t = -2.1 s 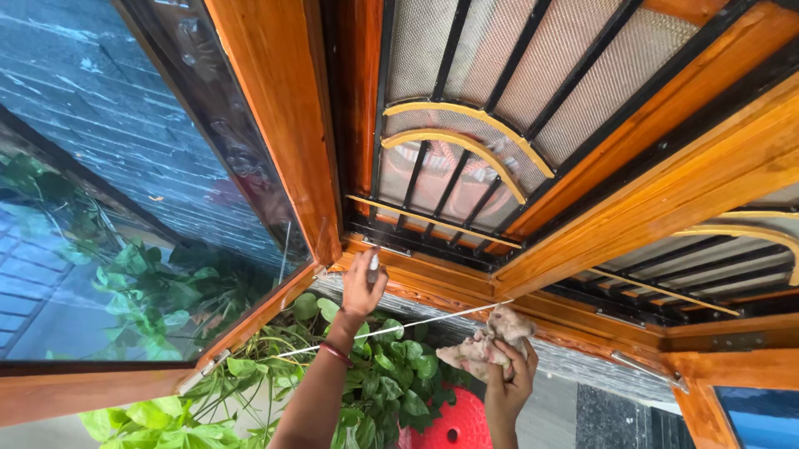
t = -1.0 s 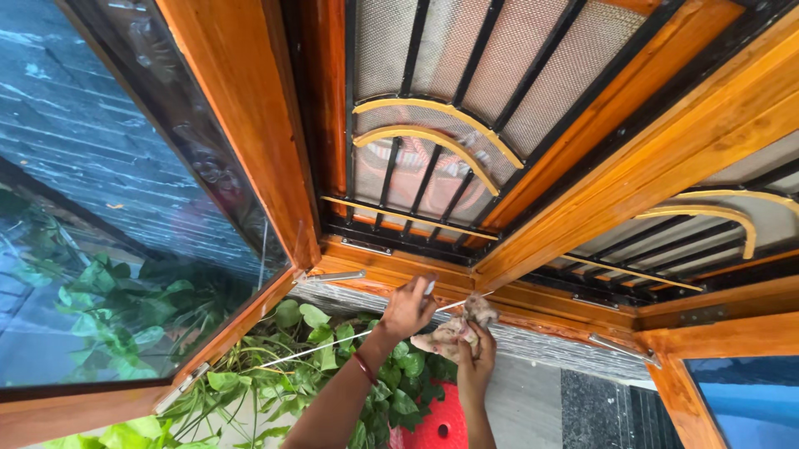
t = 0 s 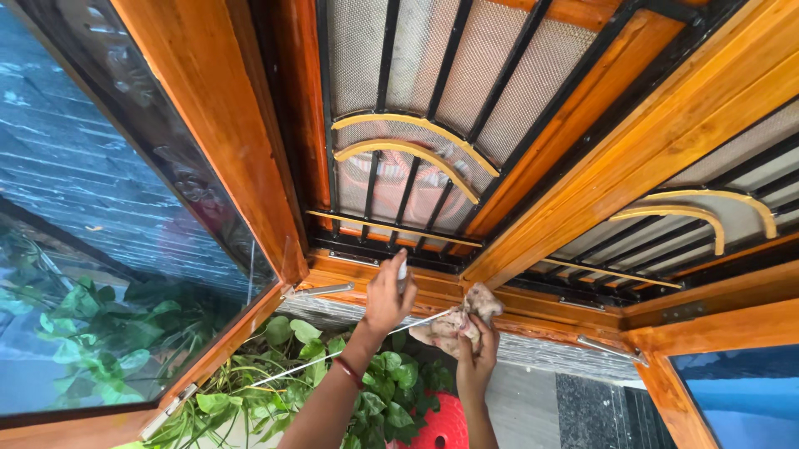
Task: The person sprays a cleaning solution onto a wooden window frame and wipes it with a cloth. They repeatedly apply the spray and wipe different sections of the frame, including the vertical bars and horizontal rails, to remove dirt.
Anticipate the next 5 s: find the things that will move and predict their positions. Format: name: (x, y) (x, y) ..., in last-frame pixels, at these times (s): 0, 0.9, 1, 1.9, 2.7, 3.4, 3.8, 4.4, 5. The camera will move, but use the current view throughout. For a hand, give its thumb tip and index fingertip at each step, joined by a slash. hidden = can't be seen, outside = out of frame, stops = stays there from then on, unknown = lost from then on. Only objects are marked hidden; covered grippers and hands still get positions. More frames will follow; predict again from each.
small white spray bottle: (402, 274) (305, 230) (304, 234) (305, 279) (302, 272) (294, 277) (294, 275) (290, 272) (294, 279)
pinkish-white cloth: (459, 321) (450, 296) (457, 276) (337, 5) (343, 139) outside outside (302, 60) (379, 244)
left hand: (410, 277)/(402, 252) (319, 218)/(291, 201) (320, 225)/(289, 205) (321, 275)/(297, 252) (318, 269)/(295, 246) (312, 272)/(289, 248) (311, 268)/(286, 246) (307, 265)/(281, 241) (311, 271)/(287, 249)
right hand: (463, 334)/(472, 318) (454, 317)/(465, 294) (461, 300)/(491, 273) (314, 67)/(320, 64) (330, 164)/(332, 155) outside outside (302, 116)/(289, 94) (358, 226)/(344, 234)

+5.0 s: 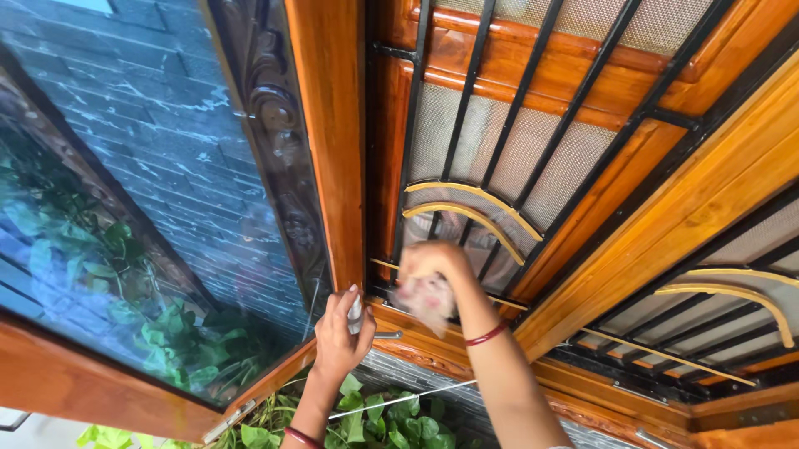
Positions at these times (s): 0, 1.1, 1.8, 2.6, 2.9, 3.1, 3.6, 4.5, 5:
small white spray bottle: (355, 313) (329, 306) (339, 305) (332, 271) (331, 269) (332, 268) (331, 267) (323, 305) (331, 315)
pinkish-white cloth: (426, 297) (389, 111) (381, 201) (383, 234) (405, 162) (393, 140) (384, 209) (387, 232) (382, 265)
wood-framed blue glass window shutter: (175, 210) (175, 210) (175, 210) (184, 176) (183, 167) (184, 160) (188, 159) (197, 186) (194, 190)
left hand: (368, 309)/(353, 286) (344, 302)/(325, 280) (349, 297)/(333, 278) (345, 275)/(325, 246) (342, 273)/(324, 244) (343, 273)/(325, 243) (342, 271)/(325, 242) (333, 306)/(311, 276) (340, 316)/(320, 282)
right hand: (409, 278)/(396, 284) (374, 140)/(366, 136) (369, 221)/(359, 213) (388, 245)/(373, 234) (413, 178)/(401, 159) (389, 162)/(378, 151) (382, 230)/(373, 220) (399, 247)/(386, 231) (380, 290)/(372, 277)

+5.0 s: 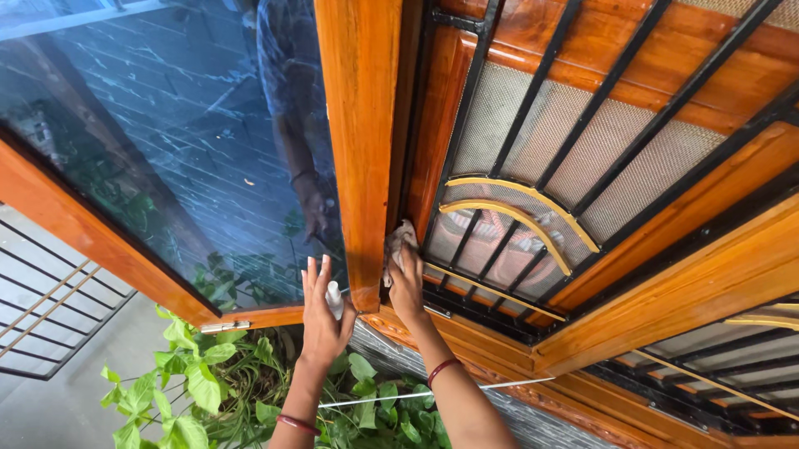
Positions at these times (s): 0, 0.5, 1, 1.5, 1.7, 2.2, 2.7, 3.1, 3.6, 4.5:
small white spray bottle: (335, 298) (363, 278) (381, 240) (388, 232) stops
pinkish-white cloth: (399, 246) (400, 253) (674, 273) (765, 238) (707, 266) (603, 312) (640, 287) (749, 196) (642, 259) (537, 325)
wood-framed blue glass window shutter: (194, 150) (219, 151) (258, 180) (255, 174) (258, 171) (254, 170) (249, 172) (252, 166) (255, 164) (235, 175)
left hand: (345, 300)/(325, 262) (377, 276)/(352, 247) (396, 237)/(389, 193) (403, 230)/(393, 193) (403, 229)/(394, 196) (402, 229)/(389, 197) stops
right hand: (395, 272)/(388, 258) (393, 274)/(385, 264) (666, 302)/(655, 285) (697, 266)/(709, 256) (650, 289)/(662, 275) (567, 328)/(580, 316) (667, 319)/(666, 271) (694, 235)/(744, 188) (602, 280)/(630, 256) (557, 324)/(552, 303)

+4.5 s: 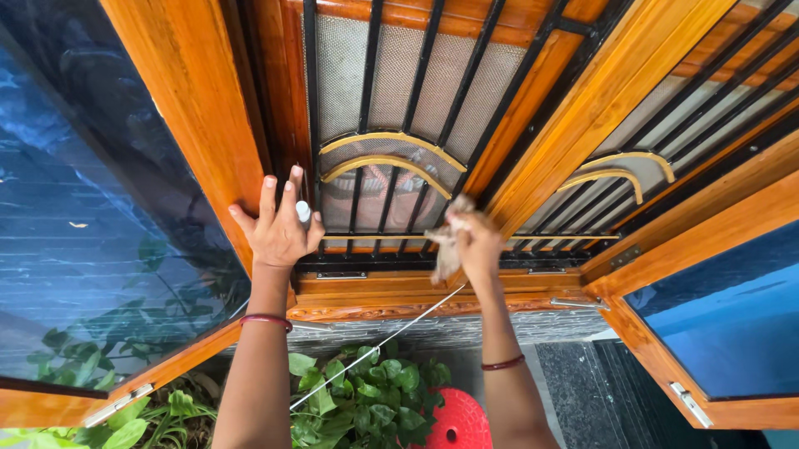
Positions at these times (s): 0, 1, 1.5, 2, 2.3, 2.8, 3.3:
pinkish-white cloth: (451, 237) (480, 150) (459, 195) (439, 216) (433, 231) (422, 204) (415, 223)
wood-framed blue glass window shutter: (115, 218) (110, 215) (102, 209) (65, 207) (65, 218) (74, 212) (83, 213)
right hand: (464, 229)/(454, 215) (474, 174)/(472, 152) (454, 206)/(457, 199) (437, 235)/(438, 223) (439, 237)/(441, 222) (412, 212)/(421, 202) (409, 233)/(423, 225)

